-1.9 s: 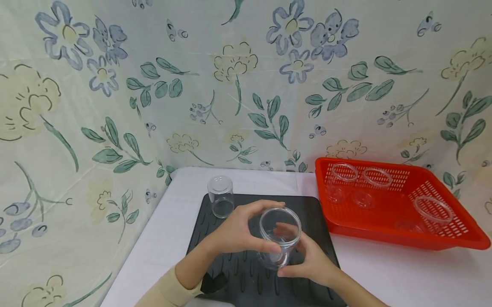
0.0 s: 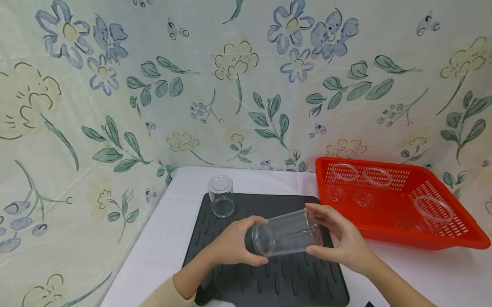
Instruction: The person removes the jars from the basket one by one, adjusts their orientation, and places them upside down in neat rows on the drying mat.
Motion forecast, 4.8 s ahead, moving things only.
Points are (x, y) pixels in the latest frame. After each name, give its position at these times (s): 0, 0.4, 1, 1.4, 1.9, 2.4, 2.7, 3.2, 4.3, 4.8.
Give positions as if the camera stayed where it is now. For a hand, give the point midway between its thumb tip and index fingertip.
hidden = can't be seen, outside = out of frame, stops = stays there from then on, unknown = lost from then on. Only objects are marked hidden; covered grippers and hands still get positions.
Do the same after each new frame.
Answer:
clear plastic jar: (287, 233) (288, 235) (285, 237) (283, 237) (284, 231) (284, 220) (281, 213) (268, 209) (256, 198) (257, 200)
left hand: (273, 241) (282, 250) (287, 252) (286, 252) (267, 252) (225, 253) (214, 261) (212, 272) stops
right hand: (311, 226) (301, 225) (291, 225) (289, 225) (290, 218) (290, 207) (286, 200) (272, 195) (259, 185) (261, 188)

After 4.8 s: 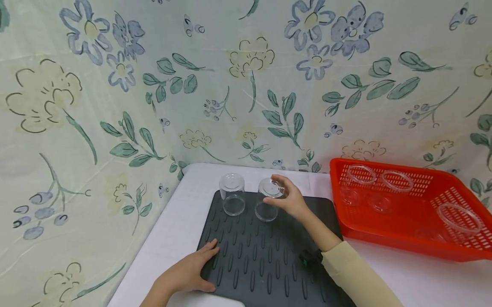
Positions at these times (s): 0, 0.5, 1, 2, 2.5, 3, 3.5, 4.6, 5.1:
right hand: (273, 188) (277, 187) (302, 196) (384, 214) (423, 220) (466, 227) outside (478, 225) (472, 222)

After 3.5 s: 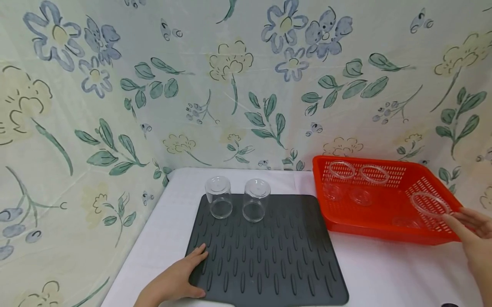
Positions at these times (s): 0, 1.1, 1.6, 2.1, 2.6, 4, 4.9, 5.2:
clear plastic jar: (419, 214) (419, 214) (418, 214) (419, 214) (419, 211) (411, 200) (388, 203) (375, 207)
right hand: (459, 210) (446, 211) (441, 209) (441, 209) (442, 207) (436, 191) (408, 192) (394, 195)

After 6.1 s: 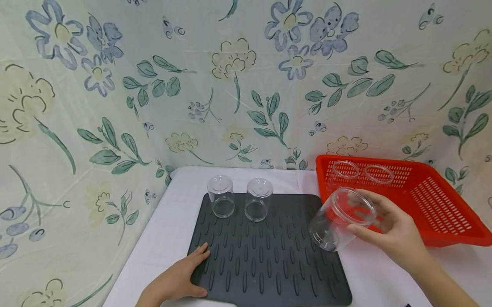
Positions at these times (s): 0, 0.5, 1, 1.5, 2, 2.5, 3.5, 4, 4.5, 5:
clear plastic jar: (342, 219) (323, 234) (313, 241) (308, 243) (299, 248) (294, 252) (291, 243) (290, 240) (299, 236) (306, 234)
right hand: (357, 209) (336, 221) (324, 227) (317, 229) (307, 235) (303, 236) (290, 254) (295, 253) (321, 245) (337, 236)

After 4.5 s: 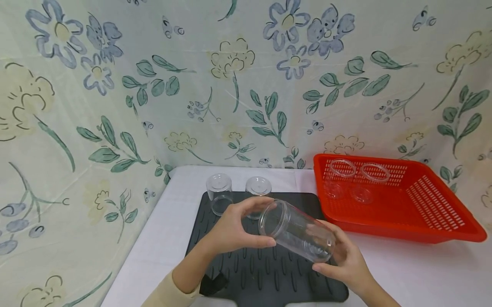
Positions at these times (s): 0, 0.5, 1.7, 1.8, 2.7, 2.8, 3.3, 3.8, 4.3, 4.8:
clear plastic jar: (297, 232) (303, 230) (297, 236) (297, 235) (295, 229) (295, 226) (293, 209) (290, 200) stops
left hand: (278, 220) (277, 228) (293, 253) (294, 253) (285, 250) (279, 249) (231, 252) (211, 261) (213, 270) (213, 271)
right hand: (318, 241) (334, 232) (312, 224) (310, 224) (305, 218) (305, 214) (304, 196) (300, 187) (295, 187) (294, 188)

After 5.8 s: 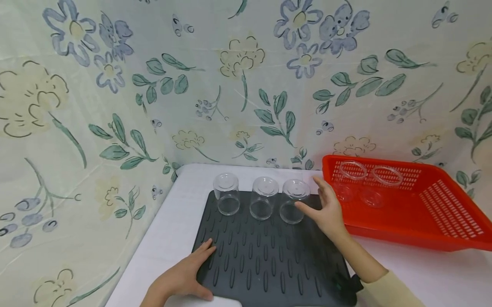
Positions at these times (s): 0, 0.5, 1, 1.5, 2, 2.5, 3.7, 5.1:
clear plastic jar: (347, 182) (347, 182) (347, 182) (347, 182) (347, 182) (348, 182) (348, 182) (357, 186)
right hand: (311, 190) (333, 185) (351, 179) (363, 172) (364, 168) (363, 169) (360, 171) (374, 174)

